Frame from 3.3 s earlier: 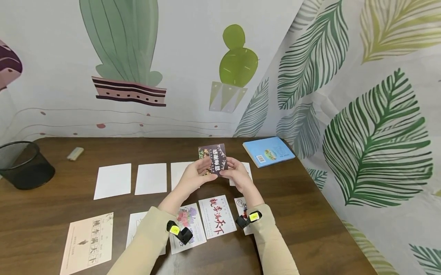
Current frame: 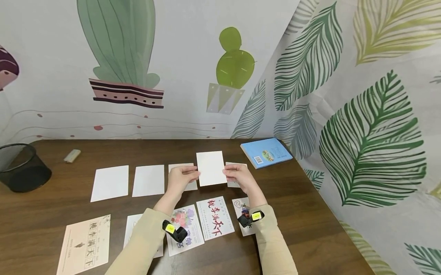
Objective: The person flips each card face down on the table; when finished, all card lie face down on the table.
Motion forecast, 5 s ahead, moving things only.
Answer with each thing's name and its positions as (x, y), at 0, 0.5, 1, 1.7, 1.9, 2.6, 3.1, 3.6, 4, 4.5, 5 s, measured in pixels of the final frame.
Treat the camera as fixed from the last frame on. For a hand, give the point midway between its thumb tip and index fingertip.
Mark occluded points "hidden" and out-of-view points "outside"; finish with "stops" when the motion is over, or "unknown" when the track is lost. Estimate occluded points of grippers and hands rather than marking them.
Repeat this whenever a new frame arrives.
left hand: (199, 171) (200, 175) (201, 178) (201, 179) (201, 178) (225, 179) (237, 176) (234, 176) (238, 171) stops
right hand: (224, 171) (224, 174) (224, 176) (224, 176) (226, 175) (248, 171) stops

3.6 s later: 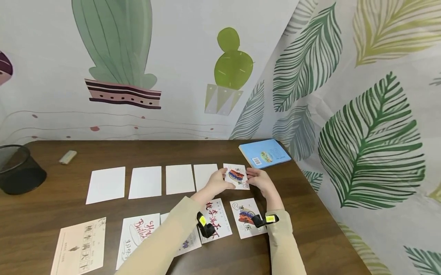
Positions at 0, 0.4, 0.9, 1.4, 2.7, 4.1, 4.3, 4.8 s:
small card with red and blue illustration: (236, 176) (236, 177) (237, 177) (237, 178) (241, 170) (241, 164) (242, 166) (242, 168)
left hand: (233, 177) (236, 172) (237, 175) (238, 175) (243, 167) (247, 163) (246, 163) (238, 165)

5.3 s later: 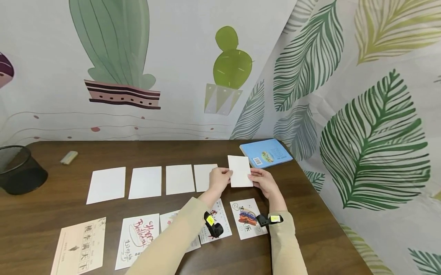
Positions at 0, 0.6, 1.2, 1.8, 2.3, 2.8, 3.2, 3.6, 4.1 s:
left hand: (233, 171) (228, 175) (227, 176) (227, 177) (218, 178) (157, 186) (109, 200) (84, 224) (87, 231)
right hand: (249, 172) (248, 173) (247, 173) (250, 172) (245, 170) (204, 180) (155, 206) (110, 229) (101, 234)

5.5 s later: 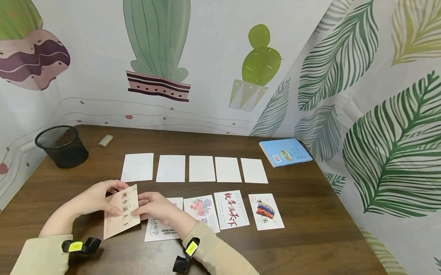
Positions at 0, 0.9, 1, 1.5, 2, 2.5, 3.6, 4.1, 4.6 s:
beige calligraphy card: (122, 211) (139, 182) (140, 181) (140, 177) (138, 178) (134, 180) (122, 201) stops
left hand: (126, 201) (131, 175) (134, 176) (139, 174) (130, 175) (123, 176) (109, 192) stops
right hand: (131, 208) (144, 185) (144, 183) (138, 182) (142, 181) (152, 180) (141, 200) (142, 202) (144, 198)

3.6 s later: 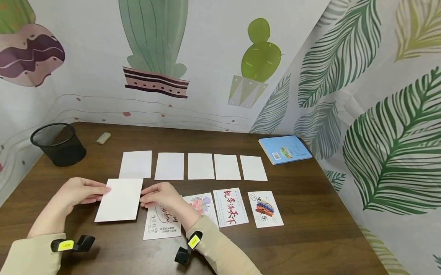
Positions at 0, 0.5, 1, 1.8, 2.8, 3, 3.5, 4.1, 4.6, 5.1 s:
white Happy Birthday card: (163, 217) (163, 217) (163, 217) (163, 217) (162, 212) (162, 210) (161, 196) (163, 188) (172, 178) (174, 171)
left hand: (107, 191) (108, 194) (107, 191) (162, 200) (163, 202) (163, 199) (161, 187) (161, 181) (151, 163) (174, 171)
right hand: (140, 198) (140, 200) (142, 197) (179, 180) (180, 185) (178, 189) (173, 192) (174, 185) (182, 177) (182, 171)

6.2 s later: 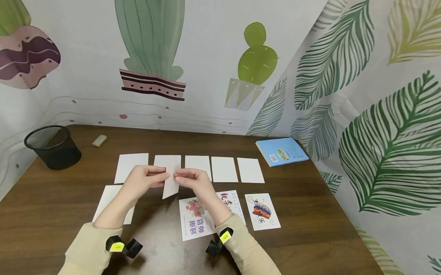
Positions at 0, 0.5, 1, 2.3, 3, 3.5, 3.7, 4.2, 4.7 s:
white Happy Birthday card: (172, 176) (167, 176) (163, 187) (156, 203) stops
flower card with purple lettering: (197, 218) (197, 218) (197, 218) (197, 218) (197, 218) (198, 218) (197, 218) (197, 213) (194, 210)
left hand: (169, 173) (156, 171) (150, 178) (143, 193) (163, 185) (188, 206) (190, 209) (189, 206) (188, 203)
right hand: (176, 175) (184, 173) (179, 182) (175, 194) (188, 183) (200, 183) (204, 181) stops

